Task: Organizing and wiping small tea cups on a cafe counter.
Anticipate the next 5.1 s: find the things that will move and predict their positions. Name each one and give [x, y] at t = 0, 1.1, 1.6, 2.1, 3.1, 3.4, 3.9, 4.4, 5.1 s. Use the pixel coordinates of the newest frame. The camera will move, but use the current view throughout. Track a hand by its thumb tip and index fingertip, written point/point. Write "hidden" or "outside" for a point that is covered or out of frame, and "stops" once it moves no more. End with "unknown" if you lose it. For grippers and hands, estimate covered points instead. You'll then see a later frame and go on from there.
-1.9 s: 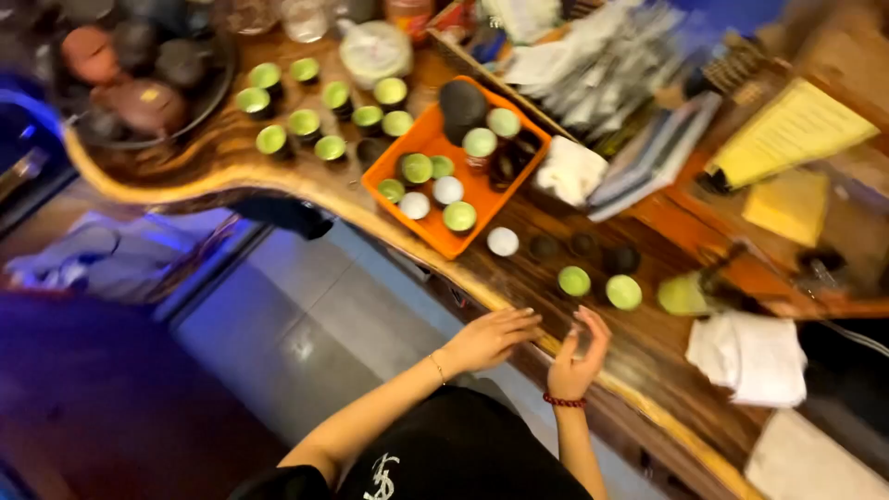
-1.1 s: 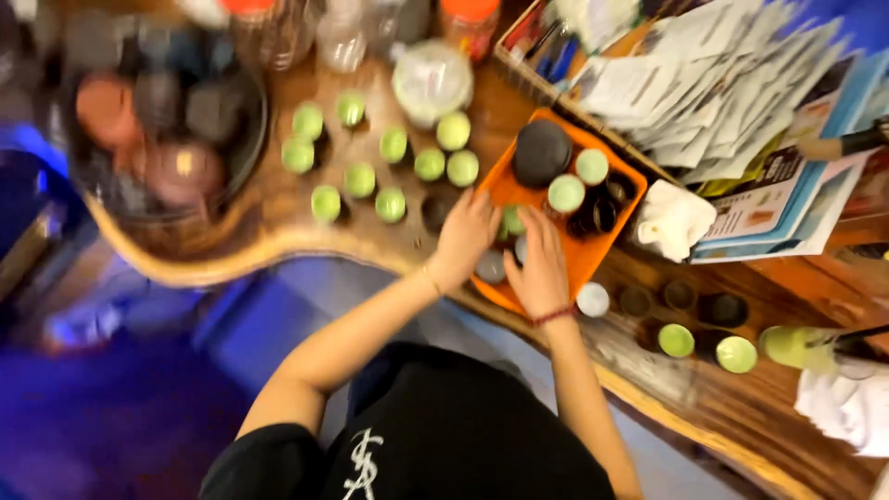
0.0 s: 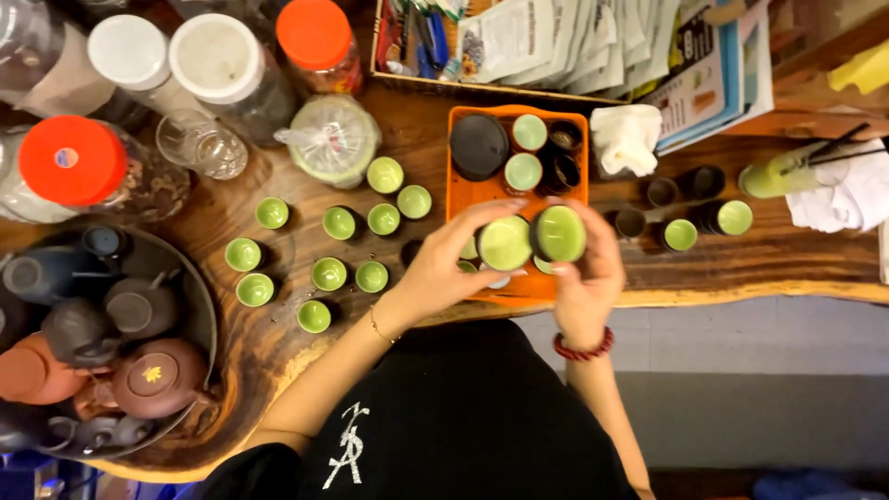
dark teacup with green interior: [504, 243] [515, 261] [497, 258] [396, 181] [388, 192] stops
dark teacup with green interior: [558, 233] [543, 294] [540, 296] [517, 270] [413, 248] [344, 251] [362, 230] hidden hidden
dark teacup with green interior: [414, 201] [414, 201] [414, 201] [414, 201] [411, 211] [410, 214] [421, 235] [476, 218] [515, 292]
left hand: [513, 273]/[514, 208] [516, 290]/[527, 232] [498, 294]/[504, 234] [388, 203]/[396, 163] [385, 265]/[395, 215] [317, 269]/[319, 227] [333, 237]/[346, 206] [405, 229]/[416, 209] [418, 228]/[417, 224]
right hand: [551, 259]/[575, 204] [515, 288]/[512, 258] [513, 295]/[506, 271] [496, 287]/[507, 229] [435, 200]/[433, 175] [423, 231]/[418, 201] [413, 268]/[414, 206] [465, 248]/[474, 187] [481, 317]/[529, 261]

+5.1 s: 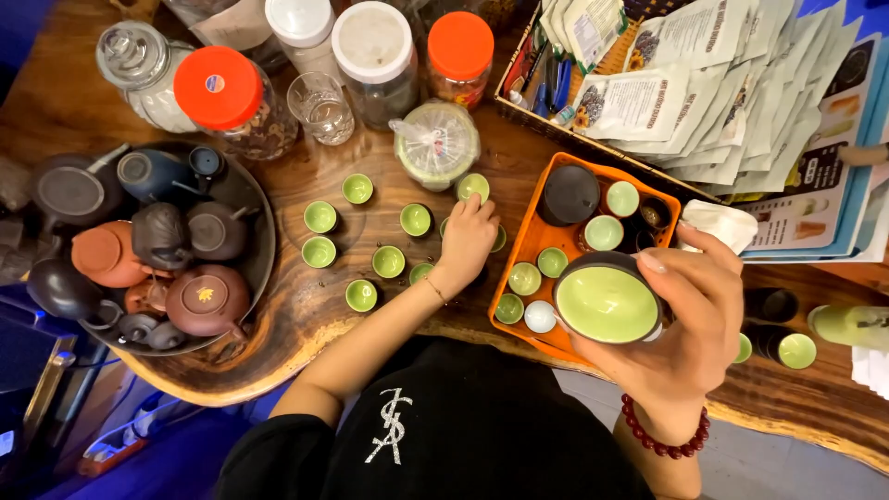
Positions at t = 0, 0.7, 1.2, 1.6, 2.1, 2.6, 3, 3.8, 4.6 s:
dark teacup with green interior: [607, 299] [399, 251] [353, 221] [358, 211] stops
dark teacup with green interior: [361, 294] [361, 294] [361, 294] [370, 287] [384, 274] [506, 271] [712, 312] [487, 298] hidden
dark teacup with green interior: hidden hidden hidden hidden hidden [486, 250] [539, 278] hidden hidden
left hand: [488, 229]/[488, 226] [382, 245]/[386, 226] [337, 209]/[346, 203] [384, 283]/[354, 245] [392, 300]/[377, 251] [499, 317]/[482, 216] [541, 314]/[530, 237] [501, 333]/[502, 281] [542, 242]/[558, 236]
right hand: [563, 312]/[649, 266] [409, 283]/[409, 221] [460, 278]/[469, 225] [487, 279]/[496, 233] [460, 286]/[465, 238] [492, 299]/[529, 235] [665, 366]/[750, 274] [492, 329]/[520, 278] [552, 278]/[568, 247]

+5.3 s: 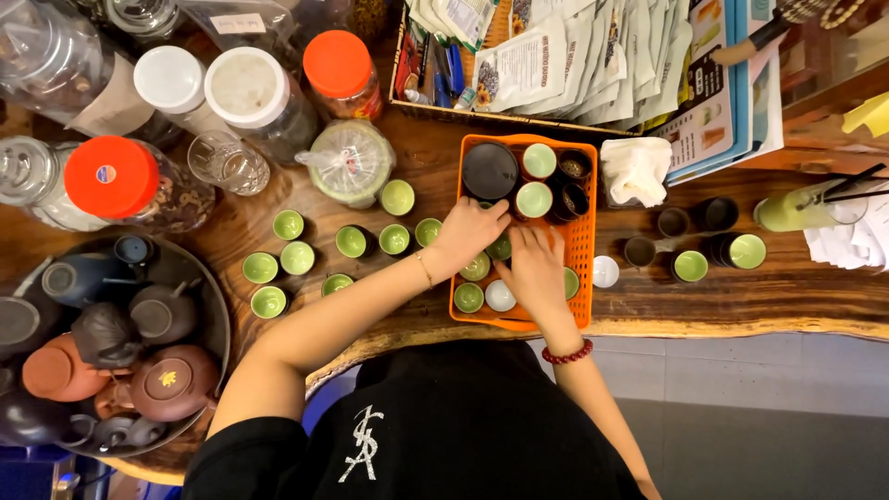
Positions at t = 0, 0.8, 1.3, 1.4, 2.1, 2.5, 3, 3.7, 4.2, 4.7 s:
dark teacup with green interior: [499, 246] [501, 250] [515, 238] [518, 239] [606, 253] [587, 273] [590, 270] [605, 275] [593, 281] [604, 288]
dark teacup with white interior: hidden hidden hidden hidden [534, 268] [527, 258] [542, 276] [544, 289] [539, 286] [501, 270]
dark teacup with white interior: hidden hidden hidden hidden hidden hidden hidden [584, 280] [559, 278] [530, 277]
left hand: [484, 228]/[492, 220] [491, 225]/[497, 218] [482, 232]/[485, 229] [483, 230]/[490, 224] [517, 288]/[529, 253] [533, 282]/[531, 234] [554, 308]/[553, 249] [552, 329]/[568, 261] [554, 331]/[558, 256] [517, 323]/[500, 240]
right hand: [495, 262]/[510, 230] [496, 265]/[514, 241] [502, 252]/[527, 225] [508, 253]/[531, 224] [599, 257]/[619, 245] [586, 282]/[595, 248] [578, 278]/[565, 242] [606, 293]/[575, 249] [622, 304]/[578, 249] [662, 312]/[601, 253]

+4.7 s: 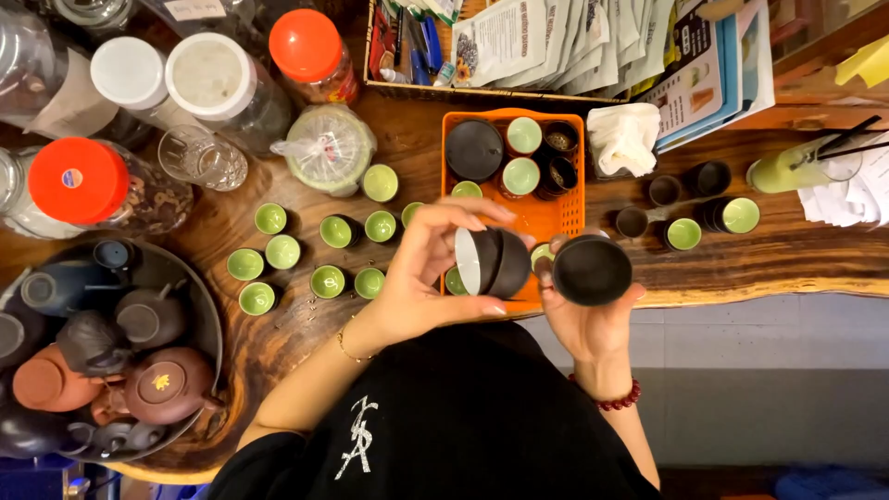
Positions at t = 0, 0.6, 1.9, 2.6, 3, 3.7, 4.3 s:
dark teacup with green interior: [592, 269] [667, 268] [538, 258] [452, 277] [442, 263] [456, 262] [557, 300]
dark teacup with white interior: [476, 261] [494, 248] [479, 261] [317, 270] [293, 261] [275, 255] [275, 255]
dark teacup with white interior: [511, 264] [511, 258] hidden [418, 280] [407, 264] [393, 275] [457, 291]
left hand: [501, 312]/[477, 228] [500, 257]/[503, 227] [500, 282]/[481, 237] [342, 276]/[301, 253] [308, 276]/[281, 242] [401, 309]/[362, 246] [461, 323]/[440, 262]
right hand: [651, 290]/[588, 233] [661, 245]/[669, 251] [516, 260]/[523, 256] [428, 281]/[436, 269] [419, 263]/[426, 252] [436, 260]/[438, 243] [525, 305]/[554, 254]

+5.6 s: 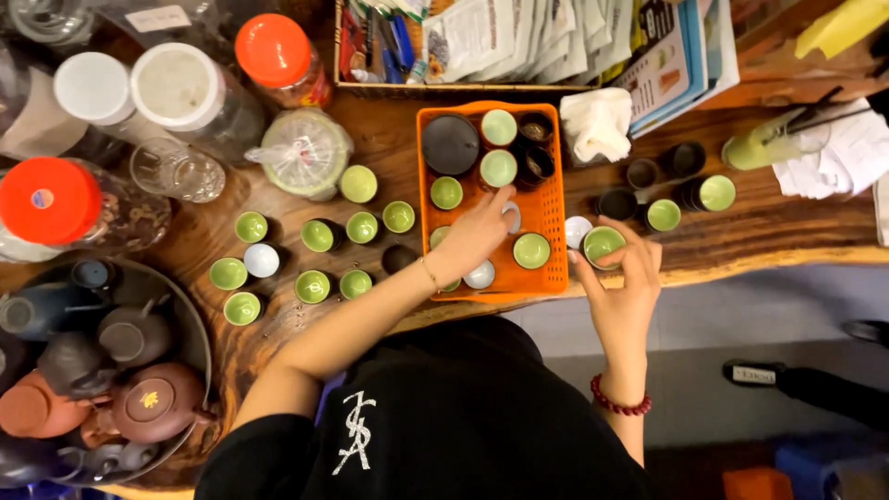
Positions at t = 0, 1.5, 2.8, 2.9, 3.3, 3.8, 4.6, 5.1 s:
dark teacup with white interior: [510, 217] [541, 206] stops
dark teacup with green interior: [531, 250] [499, 246] [605, 286] [588, 285] [663, 287] [541, 299] [398, 277] [417, 242]
dark teacup with white interior: hidden [522, 228] [523, 216] [523, 217] [530, 232] [489, 242] [270, 251] [264, 251]
dark teacup with white interior: hidden [512, 236] [543, 234] [547, 234] [616, 243] [513, 256] hidden hidden
left hand: [505, 236]/[503, 221] [492, 209]/[532, 210] [510, 226]/[534, 190] [516, 230]/[533, 191] [498, 213]/[533, 188] [474, 225]/[509, 208] [264, 243]/[263, 228] [265, 252]/[261, 227]
right hand: [572, 254]/[604, 265] [594, 267]/[623, 257] [532, 297]/[609, 240] [511, 275]/[589, 240] [591, 275]/[673, 253] [500, 289]/[539, 253] [400, 280]/[409, 249] [429, 257]/[432, 207]

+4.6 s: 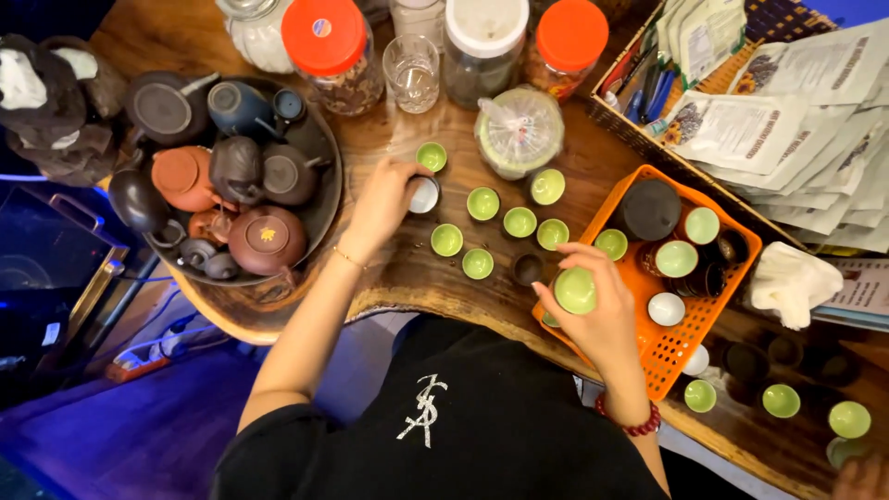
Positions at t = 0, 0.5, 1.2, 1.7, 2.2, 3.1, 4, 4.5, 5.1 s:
dark teacup with green interior: [575, 290] [639, 274] [652, 312] [679, 287] [675, 275] stops
dark teacup with white interior: hidden hidden hidden [607, 318] [606, 322] [585, 319] [750, 368] [696, 306] [670, 294]
left hand: [418, 184]/[426, 171] [413, 192]/[424, 170] [601, 313]/[614, 274] [590, 336]/[601, 320] [595, 335]/[605, 321] [577, 307]/[591, 299] [734, 349]/[771, 331] [662, 280]/[688, 236] [575, 284]/[591, 269]
right hand: [536, 287]/[566, 266] [581, 284]/[624, 244] [587, 330]/[630, 289] [628, 293]/[670, 273] [641, 298]/[691, 290] [641, 321]/[661, 310] [801, 368]/[810, 346] [714, 294]/[722, 294] [681, 296]/[698, 295]

